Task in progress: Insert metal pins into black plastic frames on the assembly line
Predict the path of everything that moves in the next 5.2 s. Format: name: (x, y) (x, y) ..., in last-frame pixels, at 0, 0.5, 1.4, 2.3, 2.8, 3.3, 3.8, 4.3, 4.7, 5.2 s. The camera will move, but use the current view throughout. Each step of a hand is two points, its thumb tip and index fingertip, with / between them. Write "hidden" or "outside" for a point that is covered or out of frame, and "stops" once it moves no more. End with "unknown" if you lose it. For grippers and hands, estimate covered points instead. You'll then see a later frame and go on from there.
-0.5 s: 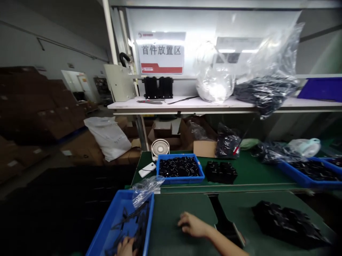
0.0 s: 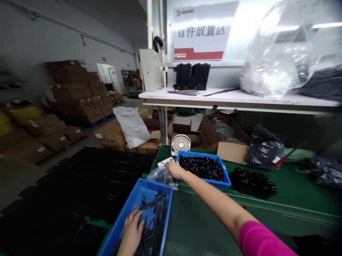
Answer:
clear plastic pin bag: (159, 181) (162, 167) hidden hidden outside outside (141, 245) (143, 242) (142, 249) (143, 228)
left hand: (141, 219)/(142, 211) (160, 162)/(155, 158) unknown
right hand: (167, 173)/(165, 168) (162, 152)/(159, 152) unknown

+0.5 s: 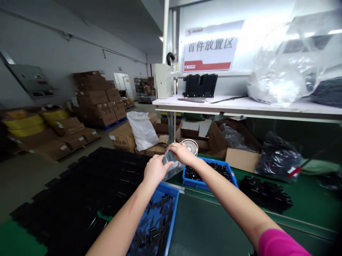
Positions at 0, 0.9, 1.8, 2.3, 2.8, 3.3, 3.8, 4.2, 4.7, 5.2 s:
clear plastic pin bag: (171, 165) hidden hidden (195, 242) (150, 248) (150, 235) (151, 234) (150, 238) (153, 216) (157, 206)

